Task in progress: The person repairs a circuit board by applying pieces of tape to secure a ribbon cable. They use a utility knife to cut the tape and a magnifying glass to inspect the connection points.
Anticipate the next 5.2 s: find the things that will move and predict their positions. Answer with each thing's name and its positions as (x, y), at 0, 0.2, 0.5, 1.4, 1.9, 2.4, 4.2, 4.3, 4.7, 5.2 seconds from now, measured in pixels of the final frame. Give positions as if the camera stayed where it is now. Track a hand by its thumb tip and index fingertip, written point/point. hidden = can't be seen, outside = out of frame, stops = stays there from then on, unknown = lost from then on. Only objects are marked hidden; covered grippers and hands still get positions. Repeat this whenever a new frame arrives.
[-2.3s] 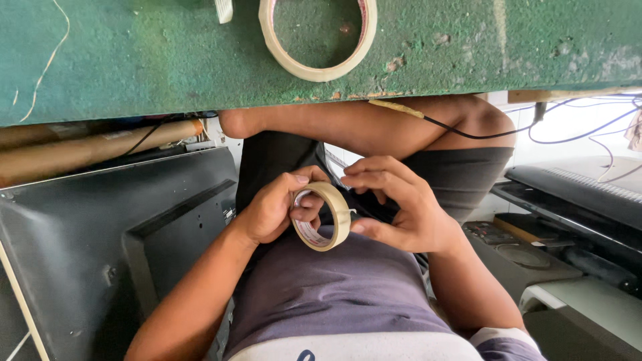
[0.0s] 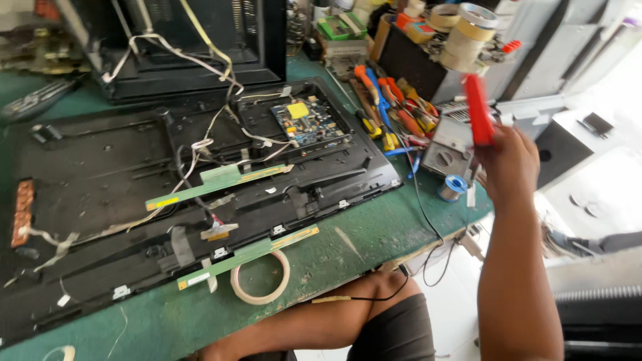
red utility knife: (478, 108) (481, 222) (368, 329) outside outside outside (381, 193) (371, 185) (370, 192) (368, 200)
small piece of masking tape: hidden hidden hidden hidden hidden hidden hidden hidden (196, 359) (253, 334)
right hand: (488, 137)/(482, 132) (449, 242)/(441, 232) (365, 360)/(356, 329) outside/(296, 354) outside/(298, 351) outside/(301, 351) (375, 205)/(389, 188) (366, 198)/(380, 182) (367, 206)/(379, 193) (300, 307)/(298, 290)

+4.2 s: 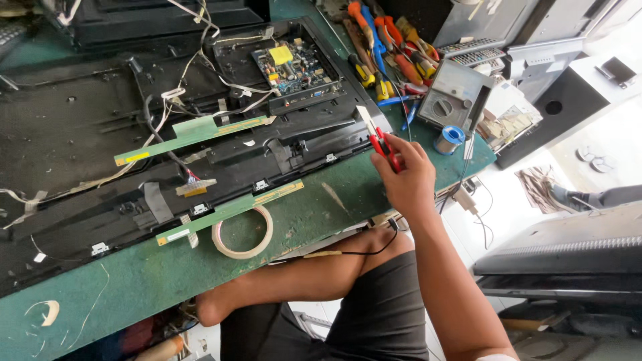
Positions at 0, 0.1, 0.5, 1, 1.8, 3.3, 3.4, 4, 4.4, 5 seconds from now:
red utility knife: (381, 142) (371, 134) (373, 141) (379, 149) stops
small piece of masking tape: hidden hidden (205, 304) (263, 278) (295, 236) (277, 212) stops
right hand: (375, 155)/(390, 137) (365, 149)/(381, 130) (366, 157)/(380, 142) (296, 257)/(294, 241) (276, 237)/(281, 238) (259, 206)/(261, 202) (259, 206)/(261, 202) (257, 208)/(258, 195) (265, 225)/(258, 215) (266, 228)/(255, 206)

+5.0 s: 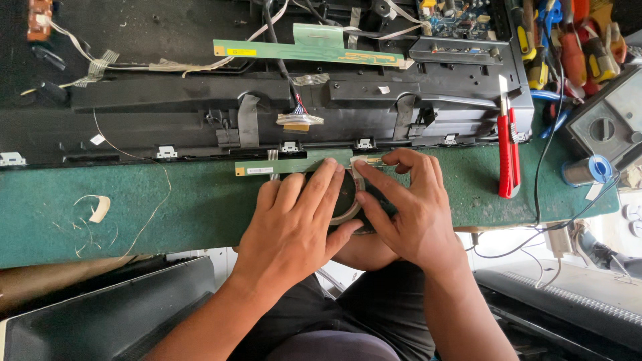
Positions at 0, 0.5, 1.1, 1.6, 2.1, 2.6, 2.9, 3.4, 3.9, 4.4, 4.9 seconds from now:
masking tape roll: outside outside outside outside outside outside outside outside outside (346, 322) (346, 307)
left hand: (362, 222)/(340, 168) (361, 220)/(339, 169) (359, 222)/(338, 169) (360, 220)/(339, 168) (334, 226)/(294, 165) (334, 223)/(295, 170) (289, 219)/(259, 186) outside outside (348, 359)/(342, 349) (357, 350)/(351, 338)
right hand: (362, 193)/(360, 163) (362, 192)/(363, 157) (361, 194)/(362, 161) (362, 199)/(357, 174) (356, 222)/(369, 191) (352, 221)/(356, 197) (350, 223)/(358, 194) (356, 220)/(363, 194) (381, 229)/(388, 203) (378, 359)/(370, 285) (378, 333)/(382, 321)

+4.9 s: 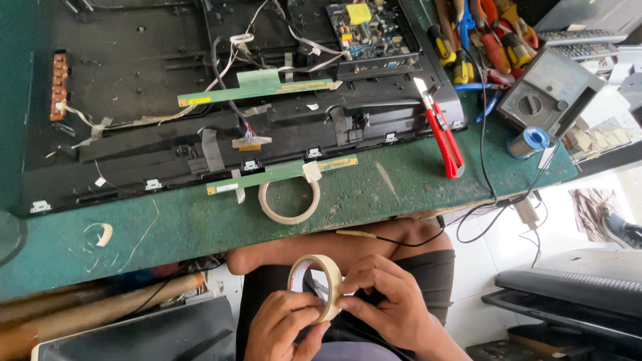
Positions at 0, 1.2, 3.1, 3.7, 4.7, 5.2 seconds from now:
masking tape roll: (315, 287) (311, 292) (316, 286) (298, 266) (45, 301) hidden
red utility knife: (440, 132) (440, 132) (395, 255) (349, 266) (445, 196) (466, 152)
left hand: (326, 321)/(321, 313) (326, 313)/(311, 295) (314, 295)/(302, 255) (316, 285)/(306, 246) (100, 290)/(26, 262) unknown
right hand: (339, 300)/(342, 290) (328, 293)/(327, 274) (405, 267)/(390, 239) (355, 270)/(339, 257) (428, 210)/(439, 174) (456, 166)/(480, 146)

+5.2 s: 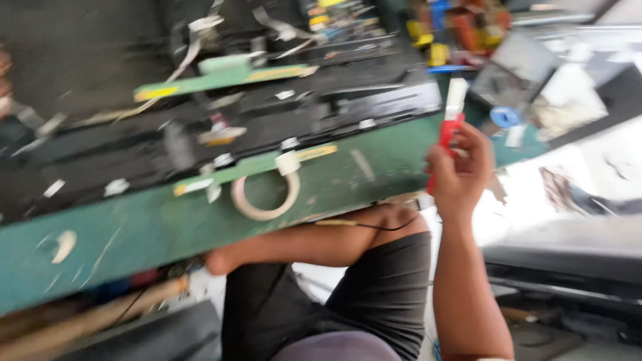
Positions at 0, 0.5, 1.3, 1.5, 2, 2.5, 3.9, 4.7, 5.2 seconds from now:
red utility knife: (447, 135) (403, 107) (414, 122) stops
small piece of masking tape: hidden hidden (227, 179) (239, 180) (246, 172) (248, 174) (242, 178) stops
right hand: (438, 149)/(461, 128) (399, 119)/(410, 109) (421, 121)/(430, 118) (335, 153)/(337, 144) (241, 164)/(242, 159) (238, 169)/(239, 162) (229, 178)/(232, 153) (245, 187)/(227, 169) (259, 191)/(234, 182)

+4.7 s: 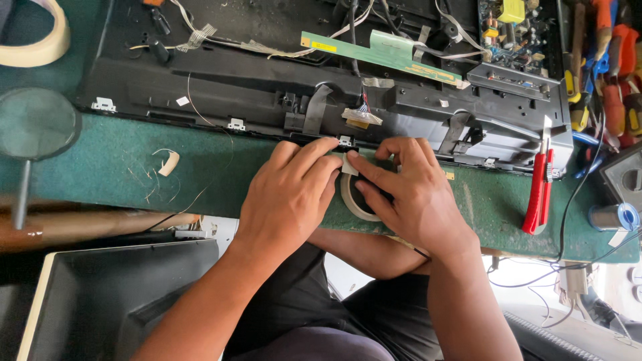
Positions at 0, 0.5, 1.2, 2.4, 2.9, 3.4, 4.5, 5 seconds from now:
thin wire strand: (231, 145) (231, 145) (231, 145) (231, 145) (214, 147) (200, 148) (364, 228) (383, 190)
left hand: (333, 166)/(334, 163) (324, 176)/(349, 168) (336, 160)/(346, 158) (340, 162)/(343, 149) (310, 176)/(309, 157) (176, 123)/(163, 117) (360, 234)/(361, 226) (355, 185)/(353, 177)
right hand: (361, 180)/(351, 154) (373, 191)/(352, 170) (376, 192)/(354, 171) (457, 178)/(458, 168) (457, 177)/(455, 169) (458, 178)/(456, 170) (385, 226)/(385, 219) (416, 186)/(418, 186)

